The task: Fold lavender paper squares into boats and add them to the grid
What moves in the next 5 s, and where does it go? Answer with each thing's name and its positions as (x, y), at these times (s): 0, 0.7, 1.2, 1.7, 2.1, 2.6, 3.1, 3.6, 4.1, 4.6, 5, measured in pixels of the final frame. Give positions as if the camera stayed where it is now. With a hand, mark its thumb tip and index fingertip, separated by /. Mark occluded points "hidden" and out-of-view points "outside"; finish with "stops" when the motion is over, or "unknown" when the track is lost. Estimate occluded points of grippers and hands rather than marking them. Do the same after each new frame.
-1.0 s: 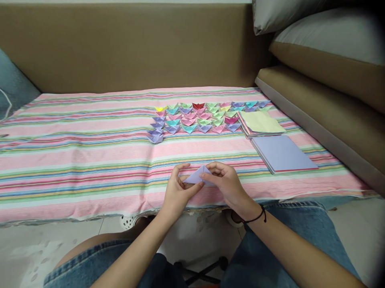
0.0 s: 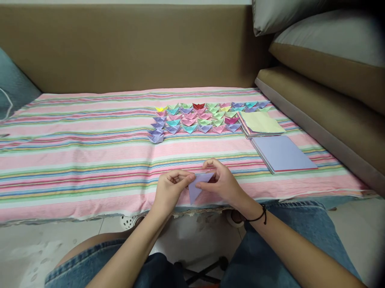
folded lavender paper: (198, 184) (199, 171) (197, 170) (203, 172) (208, 177) (210, 178) (193, 160) (202, 174) (197, 172) (197, 180) (197, 181)
left hand: (197, 177)/(194, 177) (192, 175)/(196, 172) (202, 180)/(197, 169) (202, 184)/(202, 167) (200, 180)/(202, 171) (199, 182)/(201, 182) (188, 169)/(186, 169) (196, 183)/(204, 173) (198, 181)/(191, 178) (202, 179)/(198, 178) (198, 175)/(193, 182)
right hand: (197, 186)/(204, 171) (204, 170)/(203, 168) (200, 173)/(199, 167) (202, 175)/(198, 166) (203, 178)/(200, 173) (201, 182)/(204, 175) (204, 174)/(202, 162) (208, 180)/(205, 182) (203, 178)/(206, 175) (200, 182)/(206, 168) (201, 175)/(204, 178)

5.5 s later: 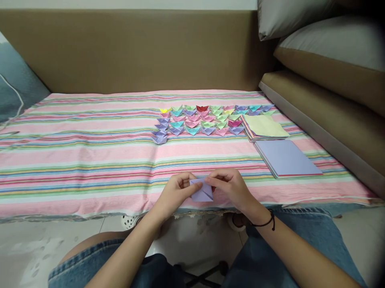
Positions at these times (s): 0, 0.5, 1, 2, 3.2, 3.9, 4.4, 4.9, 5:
folded lavender paper: (202, 190) (203, 188) (200, 181) (199, 180) (196, 173) (196, 174) (199, 168) stops
left hand: (206, 182)/(199, 189) (203, 180)/(203, 187) (199, 176)/(198, 182) (198, 176)/(197, 183) (206, 182)/(204, 182) (205, 183)/(193, 174) (201, 179)/(188, 166) (195, 174)/(180, 165) (195, 174)/(181, 166)

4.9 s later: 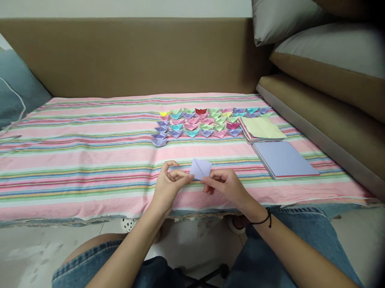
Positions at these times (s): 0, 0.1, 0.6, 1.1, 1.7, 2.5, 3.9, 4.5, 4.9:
folded lavender paper: (200, 169) (200, 170) (199, 182) (199, 179) (202, 179) (199, 179) (194, 173) (198, 174) (198, 177)
left hand: (194, 176)/(179, 167) (194, 176)/(180, 168) (198, 182)/(194, 178) (196, 182)/(192, 177) (198, 185)/(196, 183) (202, 184)/(200, 188) (199, 184)/(194, 172) (197, 183)/(199, 173) (197, 181)/(196, 180)
right hand: (201, 179)/(206, 190) (201, 179)/(206, 190) (202, 191)/(213, 199) (206, 183)/(210, 191) (210, 173)/(214, 182) (202, 182)/(204, 189) (205, 175)/(204, 163) (207, 179)/(203, 174) (205, 179)/(202, 173)

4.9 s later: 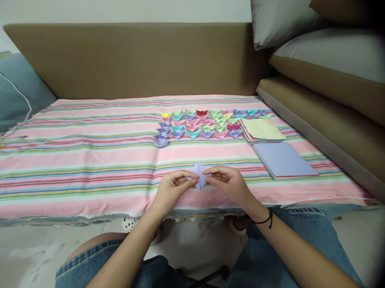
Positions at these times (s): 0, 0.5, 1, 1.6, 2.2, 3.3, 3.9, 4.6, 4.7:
folded lavender paper: (199, 176) (200, 182) (201, 180) (202, 187) (193, 175) (198, 174) (197, 176) (202, 176) (202, 176)
left hand: (199, 180)/(198, 179) (202, 184)/(198, 170) (202, 183)/(195, 176) (203, 194)/(205, 192) (201, 186)/(198, 175) (202, 190)/(203, 177) (199, 179)/(200, 179) (197, 179)/(194, 179) (198, 180)/(196, 177)
right hand: (206, 178)/(203, 173) (206, 179)/(201, 168) (205, 176)/(209, 164) (206, 177)/(207, 169) (206, 178)/(201, 171) (207, 179)/(204, 176) (205, 182)/(204, 174) (211, 174)/(211, 175) (210, 175)/(209, 176)

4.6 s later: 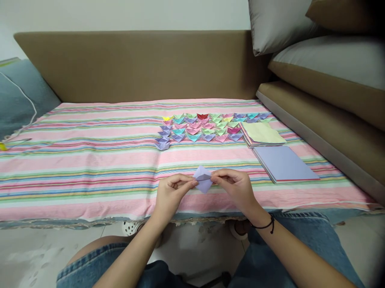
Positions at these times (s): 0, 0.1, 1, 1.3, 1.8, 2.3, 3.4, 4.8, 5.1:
folded lavender paper: (203, 179) (203, 179) (201, 187) (201, 190) (202, 190) (202, 188) (205, 189) (203, 186) (201, 182)
left hand: (198, 182)/(195, 182) (199, 184)/(197, 180) (202, 183)/(202, 182) (203, 183)/(202, 183) (203, 183)/(202, 183) (200, 181)/(200, 177) (199, 179)/(195, 171) (208, 186)/(196, 171) (205, 182)/(193, 171)
right hand: (212, 178)/(212, 179) (211, 179)/(211, 179) (206, 183)/(203, 181) (204, 184)/(204, 179) (206, 183)/(204, 180) (206, 182)/(205, 180) (205, 182)/(212, 170) (207, 180)/(208, 185) (206, 178)/(206, 181)

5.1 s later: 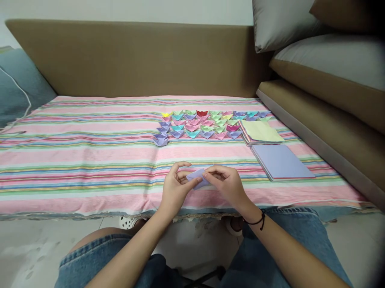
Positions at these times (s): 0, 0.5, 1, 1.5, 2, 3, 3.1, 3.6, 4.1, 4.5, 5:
left hand: (202, 178)/(191, 167) (203, 179)/(195, 167) (202, 180)/(203, 171) (205, 180)/(198, 167) (204, 179)/(192, 168) (204, 179)/(193, 167) (203, 178)/(190, 167) (200, 175)/(181, 167) (198, 174)/(178, 168) stops

